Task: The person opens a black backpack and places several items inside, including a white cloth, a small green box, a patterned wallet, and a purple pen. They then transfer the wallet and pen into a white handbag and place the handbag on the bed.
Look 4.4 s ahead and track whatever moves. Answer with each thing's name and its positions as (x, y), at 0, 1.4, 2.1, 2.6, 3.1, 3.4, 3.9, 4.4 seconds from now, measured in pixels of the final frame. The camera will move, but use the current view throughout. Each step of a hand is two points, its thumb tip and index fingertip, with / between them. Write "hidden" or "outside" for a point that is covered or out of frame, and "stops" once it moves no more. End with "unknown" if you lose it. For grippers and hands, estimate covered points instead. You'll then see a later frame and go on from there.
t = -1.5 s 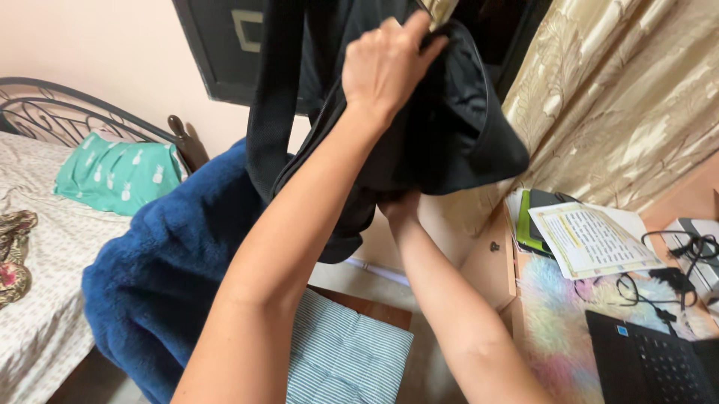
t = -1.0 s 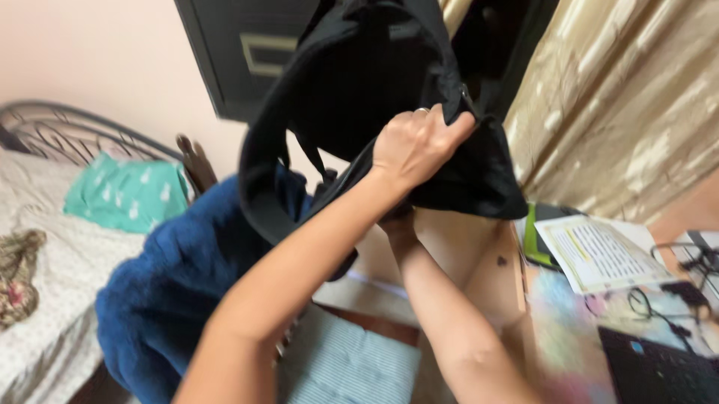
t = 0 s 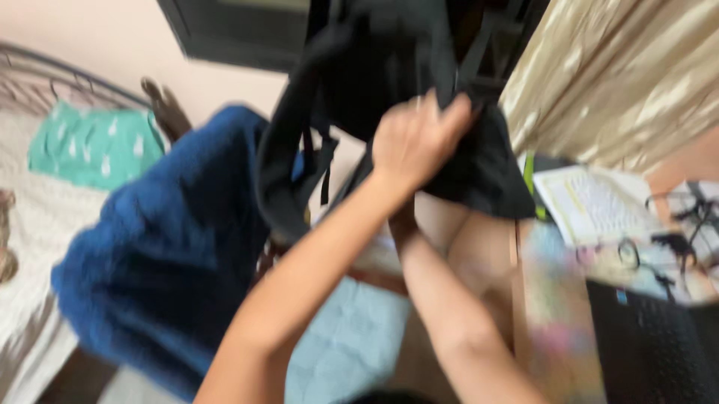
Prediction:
black backpack: (376, 101) (347, 134) (353, 110) (390, 183) (379, 312) (376, 272) (409, 193) (376, 234)
left hand: (464, 118)/(454, 113) (388, 31)/(389, 34) (429, 114)/(454, 99) (404, 263)/(368, 217) (327, 254)/(310, 239) (353, 186)/(331, 168) (458, 76)/(440, 49) (352, 129)/(340, 117)
right hand: (403, 169)/(390, 161) (387, 175)/(376, 168) (400, 160)/(381, 147) (431, 176)/(405, 161) (419, 271)/(397, 261) (418, 234)/(392, 219) (423, 201)/(392, 180) (434, 337)/(405, 321)

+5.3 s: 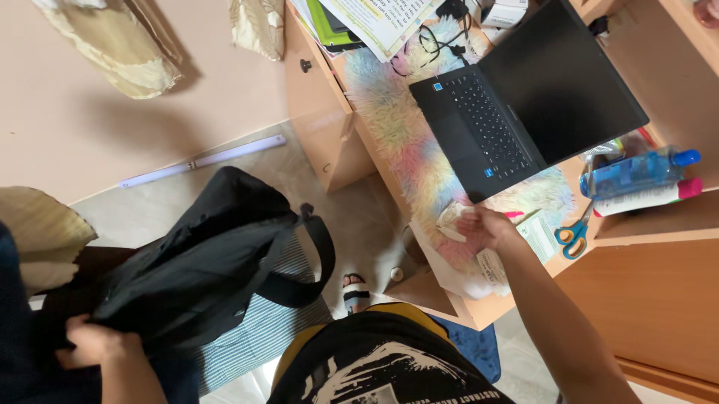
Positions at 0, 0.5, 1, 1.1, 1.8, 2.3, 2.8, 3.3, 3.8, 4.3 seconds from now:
black backpack: (191, 269) (207, 273) (223, 278) (224, 273) (249, 258) (247, 264) (189, 264) (215, 253) (195, 237) (174, 246)
crumpled white wipe: (454, 221) (440, 194) (456, 197) stops
left hand: (79, 313)/(54, 333) (85, 323)/(64, 355) (117, 322)/(113, 333) (114, 309)/(96, 335) (199, 365)/(180, 368) (247, 295)/(206, 311) (135, 324)/(126, 330) (174, 276)/(163, 269) (236, 254)/(216, 229) (228, 278)/(223, 264)
right hand: (476, 208)/(465, 216) (446, 190)/(442, 170) (271, 210)/(267, 187) (260, 191)/(274, 187) (285, 114)/(288, 99) (305, 188)/(313, 190) (332, 192)/(333, 188) (311, 199)/(317, 194) (285, 264)/(281, 265) (239, 261)/(216, 259)

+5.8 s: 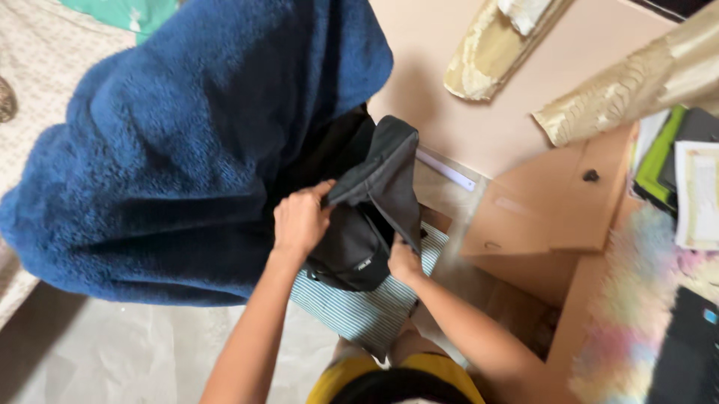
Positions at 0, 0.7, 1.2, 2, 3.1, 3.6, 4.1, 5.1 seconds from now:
black backpack: (354, 208) (356, 168) (353, 195) (355, 195) (358, 186) (360, 184) (355, 197) (355, 221)
white paper slip: hidden (395, 217) (439, 251) (408, 305) stops
green tea packets: hidden hidden hidden hidden (389, 236) (440, 274) (404, 304) (404, 304)
left hand: (331, 209)/(332, 180) (334, 186)/(342, 163) (365, 270)/(388, 242) (381, 260)/(396, 240) (361, 266)/(367, 263) (360, 266)/(367, 259) (346, 267)/(341, 243) (377, 358)/(385, 330)
right hand: (398, 253)/(399, 248) (389, 215)/(387, 207) (466, 245)/(470, 233) (421, 275)/(426, 257) (395, 222)/(395, 217) (438, 280)/(442, 276) (379, 264)/(391, 244) (387, 302)/(372, 285)

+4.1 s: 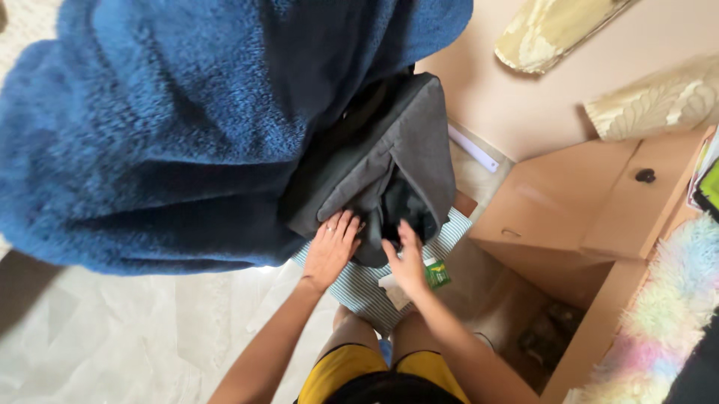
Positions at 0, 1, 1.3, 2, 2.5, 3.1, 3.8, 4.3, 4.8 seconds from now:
black backpack: (376, 168) (374, 195) (377, 192) (380, 184) (375, 199) (381, 180) (383, 176) (412, 209) (409, 226)
left hand: (356, 242)/(355, 216) (374, 339)/(388, 312) (350, 265)/(324, 233) (347, 214)/(335, 199) (374, 201)/(367, 183) (372, 179)/(365, 158) (378, 184)/(373, 163) (431, 322)/(436, 292) (346, 208)/(353, 166)
right hand: (387, 243)/(403, 225) (395, 284)/(382, 264) (378, 281)/(358, 278) (362, 256)/(354, 254) (406, 259)/(396, 249) (375, 242)/(365, 229) (374, 243)/(364, 230) (498, 227)/(518, 225) (528, 277)/(555, 244)

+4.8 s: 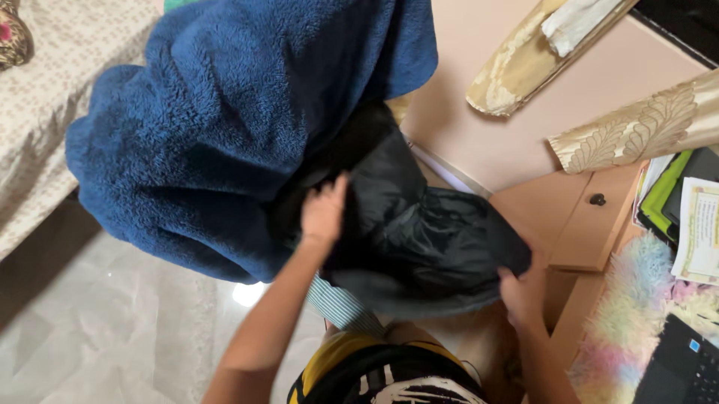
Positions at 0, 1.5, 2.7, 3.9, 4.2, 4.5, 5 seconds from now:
black backpack: (393, 224) (380, 247) (403, 220) (392, 207) (391, 216) (403, 221) (403, 221)
patterned wallet: hidden hidden hidden (380, 258) (467, 205) (538, 222) (513, 227)
purple pen: hidden hidden hidden hidden (447, 216) (516, 228) (478, 235)
small white paper wad: hidden hidden (396, 260) (444, 252) (459, 249) (510, 269) (501, 281)
left hand: (338, 209)/(344, 171) (421, 269)/(423, 259) (381, 243)/(377, 235) (362, 232)/(358, 226) (367, 237)/(359, 234) (388, 229)/(382, 228) (476, 216)/(487, 215)
right hand: (499, 269)/(520, 238) (445, 246)/(443, 250) (390, 321)/(392, 302) (397, 273)/(394, 261) (454, 231)/(441, 225) (524, 245)/(500, 233) (506, 254)/(471, 237)

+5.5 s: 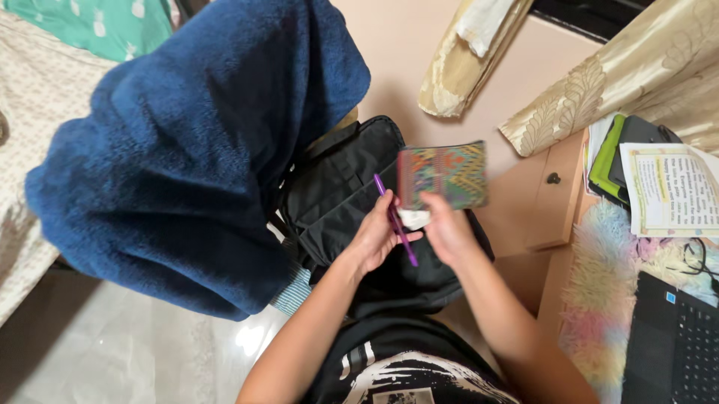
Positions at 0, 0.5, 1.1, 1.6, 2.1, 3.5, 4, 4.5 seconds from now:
black backpack: (359, 213) (359, 213) (365, 223) (347, 221) (345, 229) (411, 206) (423, 235) (423, 235)
patterned wallet: (443, 177) (466, 185) (495, 221) (432, 238) (441, 207) (639, 393) outside outside
purple pen: (395, 220) (391, 228) (384, 251) (379, 264) hidden hidden hidden hidden
small white paper wad: (413, 218) (401, 219) (383, 246) (372, 262) (372, 262) hidden hidden hidden
left hand: (387, 191)/(399, 197) (397, 205)/(405, 210) (399, 273)/(389, 252) (339, 281)/(345, 263) (332, 277)/(341, 265) (429, 241)/(436, 218) (686, 399)/(677, 401) outside
right hand: (425, 194)/(414, 187) (460, 193)/(436, 176) (493, 238)/(488, 230) (441, 243)/(431, 245) (451, 214)/(441, 210) (616, 394)/(607, 374) outside outside

